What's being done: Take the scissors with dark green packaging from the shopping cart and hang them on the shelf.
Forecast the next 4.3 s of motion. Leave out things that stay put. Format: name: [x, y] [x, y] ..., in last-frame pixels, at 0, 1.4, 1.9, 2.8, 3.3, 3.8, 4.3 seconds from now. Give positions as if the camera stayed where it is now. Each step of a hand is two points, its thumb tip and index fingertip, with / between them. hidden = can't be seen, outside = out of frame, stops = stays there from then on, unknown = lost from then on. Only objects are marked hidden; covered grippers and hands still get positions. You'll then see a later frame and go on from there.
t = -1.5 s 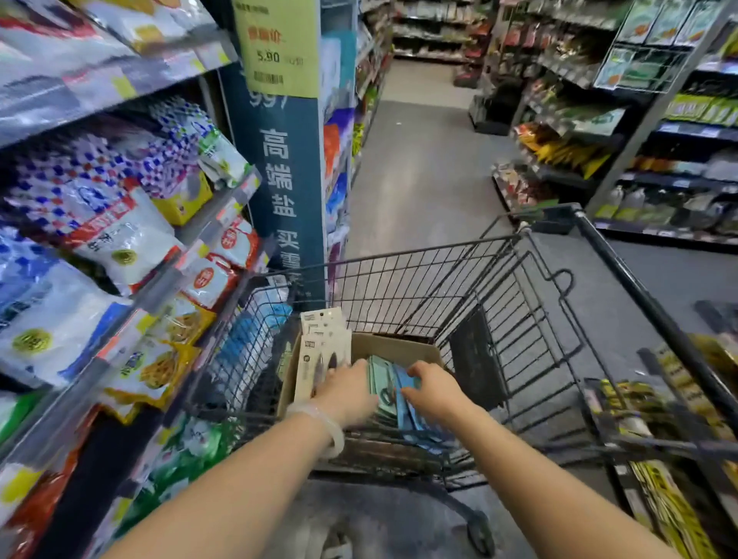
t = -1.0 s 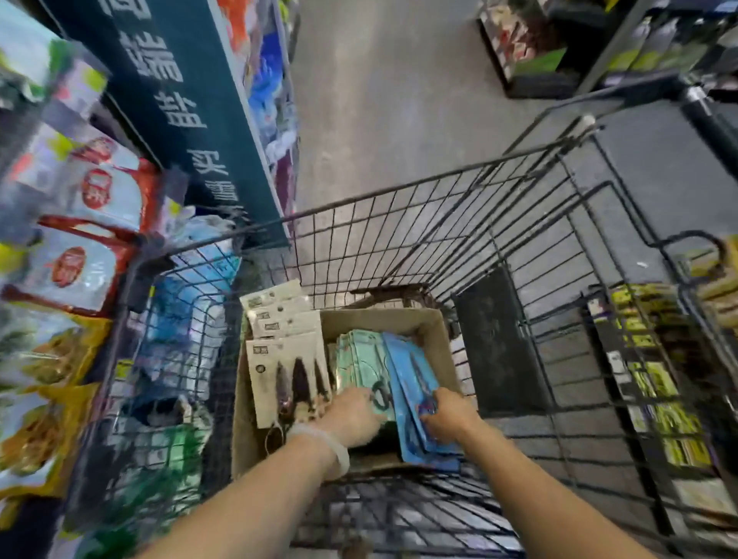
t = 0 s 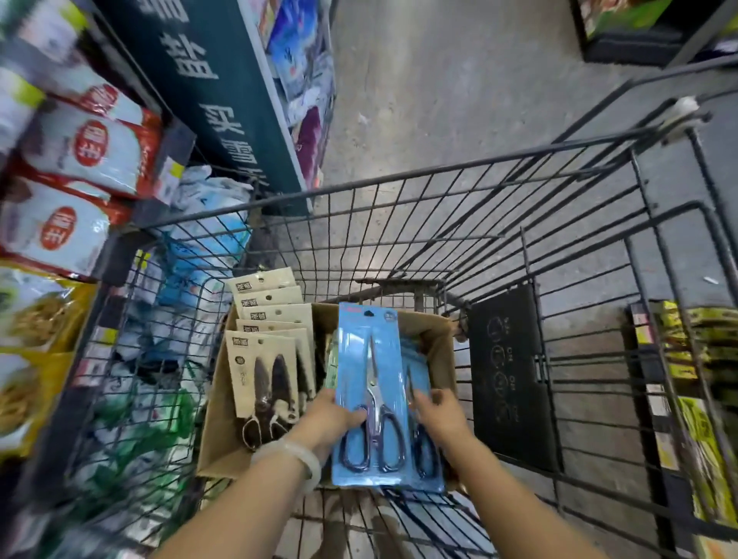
scissors in blue packaging: [369, 394] [55, 499] hidden hidden hidden hidden hidden
scissors in blue packaging: [420, 421] [135, 482] hidden hidden hidden hidden hidden
left hand: [365, 418]/[368, 406] outside/[61, 520] unknown
right hand: [410, 389]/[426, 392] [198, 459]/[203, 426] unknown

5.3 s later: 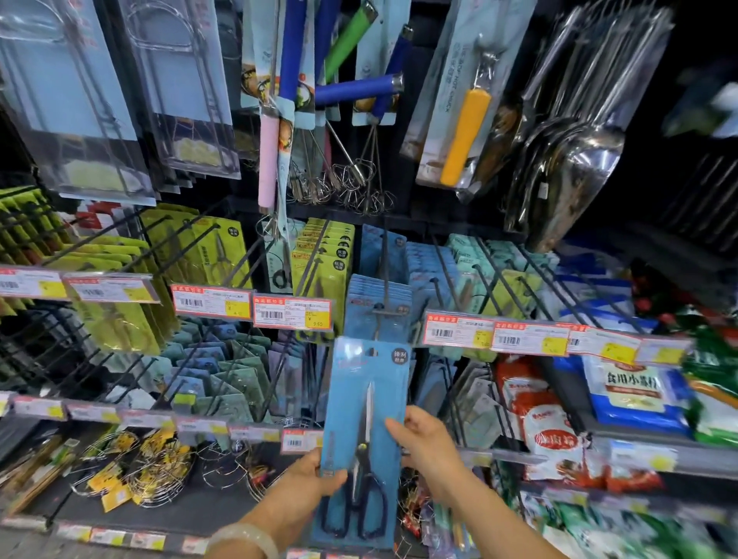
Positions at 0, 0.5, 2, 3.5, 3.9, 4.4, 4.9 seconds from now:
scissors in blue packaging: [363, 441] [370, 398] hidden hidden hidden hidden hidden
left hand: [345, 481]/[350, 459] [348, 407]/[341, 421] outside outside outside outside outside
right hand: [386, 423]/[382, 422] [387, 379]/[385, 386] outside outside outside outside outside

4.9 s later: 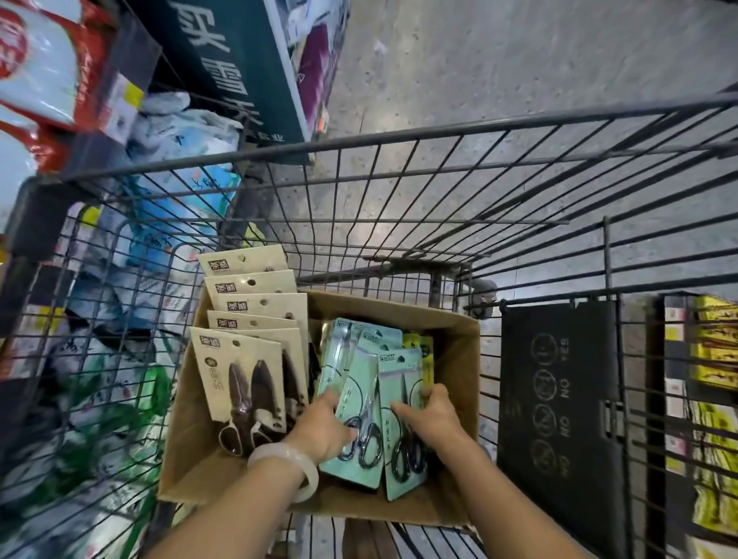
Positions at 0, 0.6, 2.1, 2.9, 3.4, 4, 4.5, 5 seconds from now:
scissors in green packaging: [402, 421] [406, 403] hidden hidden hidden hidden hidden hidden
scissors in green packaging: [359, 413] [344, 391] hidden hidden hidden hidden hidden hidden
left hand: [355, 427]/[341, 388] [328, 428]/[332, 388] unknown
right hand: [391, 402]/[421, 392] [415, 368]/[416, 364] unknown

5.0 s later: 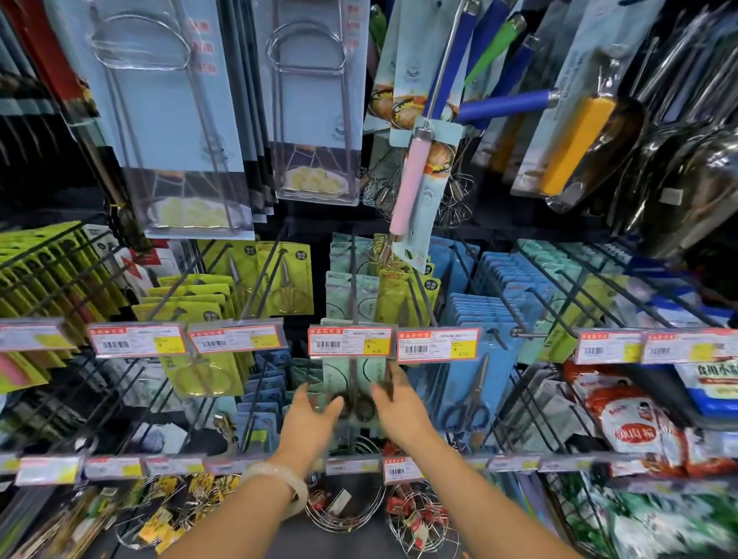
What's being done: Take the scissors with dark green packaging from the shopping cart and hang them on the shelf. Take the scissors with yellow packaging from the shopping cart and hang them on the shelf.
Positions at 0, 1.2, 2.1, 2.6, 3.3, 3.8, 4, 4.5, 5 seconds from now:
left hand: [341, 398]/[313, 387] outside outside outside outside outside outside outside outside
right hand: [372, 382]/[385, 359] outside outside outside outside outside outside outside outside

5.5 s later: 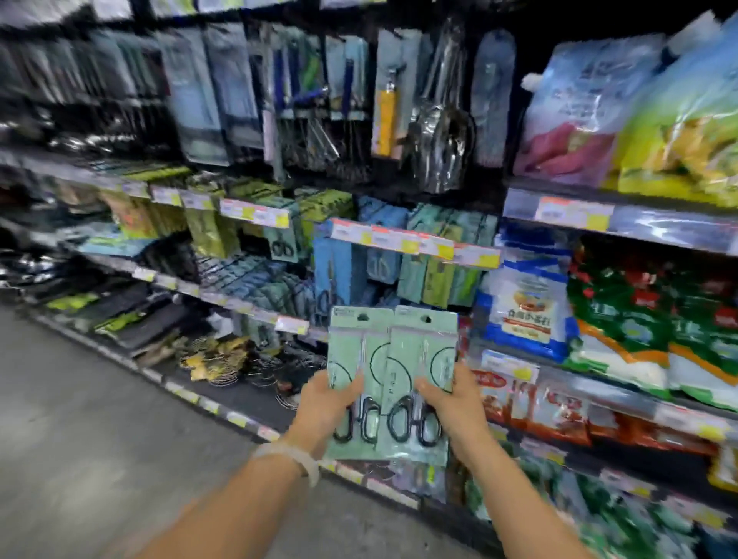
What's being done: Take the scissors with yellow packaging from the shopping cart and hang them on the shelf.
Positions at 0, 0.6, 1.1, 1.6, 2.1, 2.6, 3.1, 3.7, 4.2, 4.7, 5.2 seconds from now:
scissors in green packaging: [417, 385] [286, 301] [274, 278] [250, 253] [260, 236] hidden hidden hidden hidden hidden hidden
scissors in green packaging: [357, 383] [227, 313] [213, 286] [202, 261] [209, 265] [236, 245] [250, 246] [261, 222] hidden hidden hidden
left hand: [367, 367]/[351, 376] [230, 308]/[220, 304] [218, 282]/[211, 284] [206, 257]/[203, 260] [212, 262]/[213, 262] [231, 240]/[233, 245] [244, 241]/[247, 247] [311, 300]/[323, 276] [476, 442]/[515, 420] outside outside
right hand: [415, 377]/[427, 360] [275, 286]/[302, 280] [266, 264]/[289, 264] [245, 244]/[266, 240] [245, 245]/[258, 259] [250, 246]/[246, 243] [264, 246]/[261, 248] [317, 310]/[338, 296] [499, 476]/[542, 473] outside outside

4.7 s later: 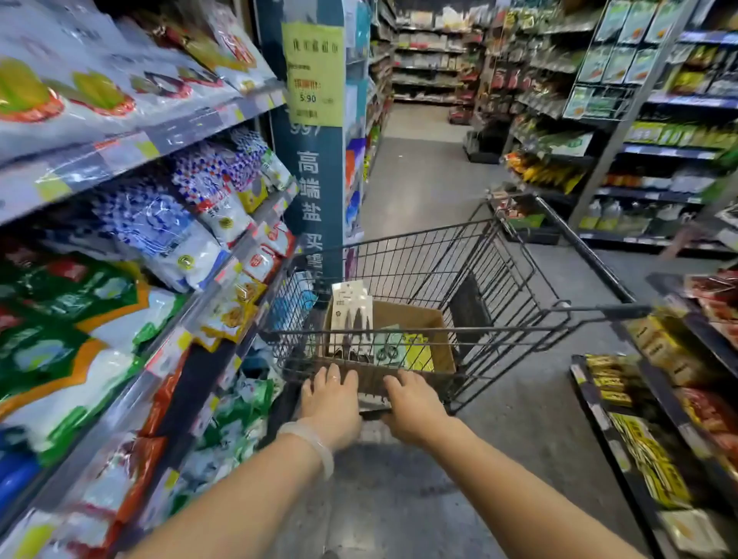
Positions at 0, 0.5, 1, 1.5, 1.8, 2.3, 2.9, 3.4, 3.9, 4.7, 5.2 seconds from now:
scissors in green packaging: [387, 345] [387, 345] [387, 345] [387, 345] [388, 336] [359, 339] [359, 329] [307, 309] [108, 514] hidden hidden
scissors in green packaging: hidden hidden hidden hidden hidden [389, 348] [395, 310] [338, 272] [180, 424] hidden hidden
left hand: [356, 407]/[351, 365] [367, 302]/[365, 291] [384, 318]/[377, 317] [387, 332]/[376, 334] [389, 316]/[381, 317] [358, 318]/[354, 319] [355, 307]/[356, 312] [302, 284]/[297, 303] [88, 512]/[96, 521] unknown
right hand: [386, 413]/[388, 382] [397, 305]/[403, 291] [399, 332]/[404, 331] [405, 342]/[403, 346] [402, 324]/[403, 322] [383, 348]/[398, 349] [400, 317]/[397, 312] [339, 282]/[335, 279] [197, 434]/[180, 427] unknown

